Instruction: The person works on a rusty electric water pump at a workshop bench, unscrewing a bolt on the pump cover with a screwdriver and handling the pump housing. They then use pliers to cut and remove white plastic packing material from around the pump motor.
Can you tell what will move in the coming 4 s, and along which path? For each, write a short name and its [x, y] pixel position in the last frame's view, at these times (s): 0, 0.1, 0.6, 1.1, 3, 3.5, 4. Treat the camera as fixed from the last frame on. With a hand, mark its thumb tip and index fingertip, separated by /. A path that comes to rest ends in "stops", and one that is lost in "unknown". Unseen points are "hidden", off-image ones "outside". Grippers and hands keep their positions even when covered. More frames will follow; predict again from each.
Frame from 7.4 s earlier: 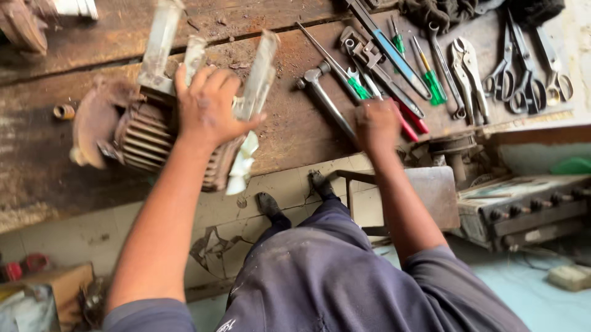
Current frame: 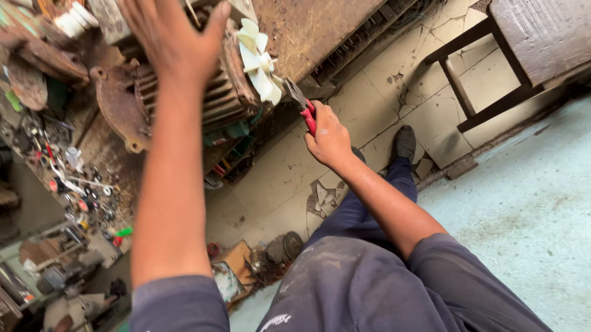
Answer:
red-handled pliers: [306, 108] [307, 111] [293, 107] [287, 102] [285, 104] [290, 102] [332, 140]
left hand: [229, 24]/outside [243, 49]/[205, 12] [273, 106]/[251, 46] [272, 102]/[245, 40] unknown
right hand: [310, 134]/[314, 104] [308, 134]/[312, 103] [295, 132]/[303, 102] [280, 122]/[294, 105] [282, 133]/[280, 112] [294, 120]/[301, 101] [326, 160]/[327, 141]

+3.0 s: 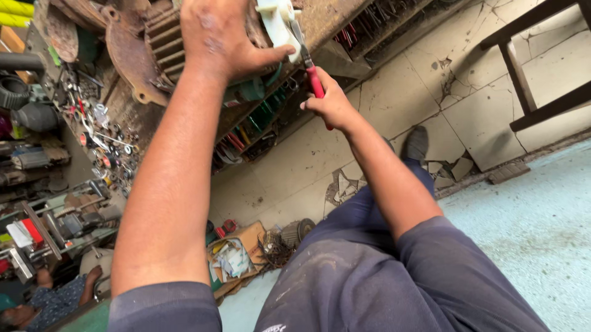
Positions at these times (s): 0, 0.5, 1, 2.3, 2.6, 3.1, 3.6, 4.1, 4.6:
red-handled pliers: [311, 70] [317, 68] [361, 117] [316, 64] [316, 64] [313, 66] [315, 69] [310, 69] [310, 72]
right hand: [304, 103]/[306, 80] [320, 90]/[330, 67] [351, 139]/[355, 119] [312, 80]/[320, 60] [309, 87]/[319, 57] [299, 94]/[319, 57] [304, 89]/[323, 66] [296, 104]/[300, 86] [301, 100]/[305, 75]

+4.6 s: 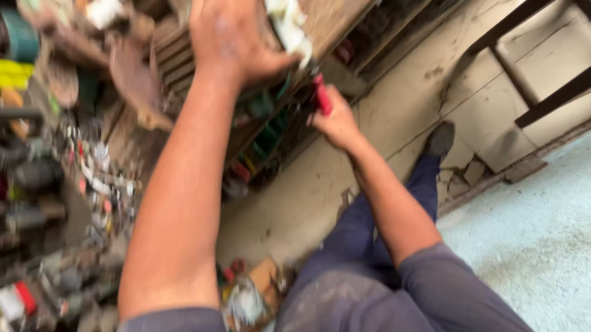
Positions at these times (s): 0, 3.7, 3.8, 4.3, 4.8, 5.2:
red-handled pliers: [319, 85] [338, 160] [349, 141] [386, 113] [336, 101] [328, 80]
rusty electric pump motor with white fan: [196, 48] hidden [208, 51] [194, 43] [193, 36] [190, 45]
right hand: [312, 114]/[313, 89] [341, 182]/[341, 161] [340, 161]/[340, 135] [378, 146]/[380, 122] [334, 129]/[339, 101] [331, 114]/[342, 73]

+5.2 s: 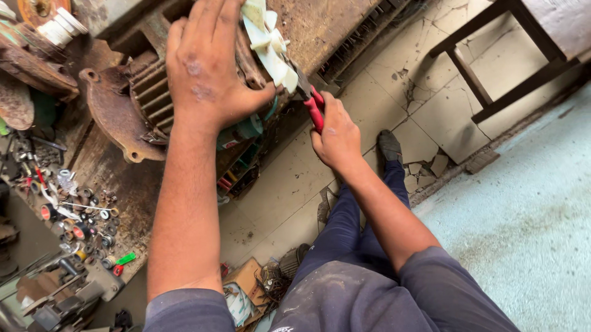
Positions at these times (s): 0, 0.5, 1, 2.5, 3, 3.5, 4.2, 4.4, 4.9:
red-handled pliers: [310, 98] [309, 86] [313, 87] [305, 93] [303, 100] [302, 103] [400, 111] [379, 46] outside
rusty electric pump motor with white fan: [179, 81] [179, 85] [182, 85] [180, 79] [177, 75] [179, 75] [179, 78] [177, 77] [177, 54]
left hand: [268, 83]/[235, 0] [266, 81]/[238, 14] [266, 76]/[243, 23] [261, 71]/[225, 29] [252, 85]/[225, 40] [255, 86]/[233, 31] [281, 79]/outside [301, 91]/outside [265, 28]/[226, 17]
right hand: [315, 129]/[324, 92] [318, 124]/[330, 86] [322, 124]/[335, 84] [307, 128]/[312, 97] [311, 136]/[320, 106] [310, 135]/[319, 104] [421, 146]/[410, 108] [417, 84]/[395, 43] outside

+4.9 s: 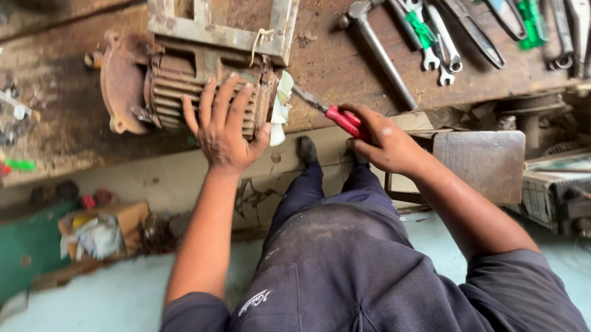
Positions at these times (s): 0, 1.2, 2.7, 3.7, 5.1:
red-handled pliers: [333, 113] [345, 72] [346, 63] [329, 99] [341, 89]
rusty electric pump motor with white fan: [199, 94] [220, 97] [215, 85] [222, 93] [225, 95]
left hand: [269, 120]/[248, 87] [255, 98]/[245, 81] [258, 98]/[248, 74] [262, 93]/[251, 69] [267, 89]/[257, 65]
right hand: [353, 145]/[344, 106] [354, 122]/[342, 76] [354, 120]/[339, 81] [358, 121]/[342, 85] [364, 111]/[348, 71]

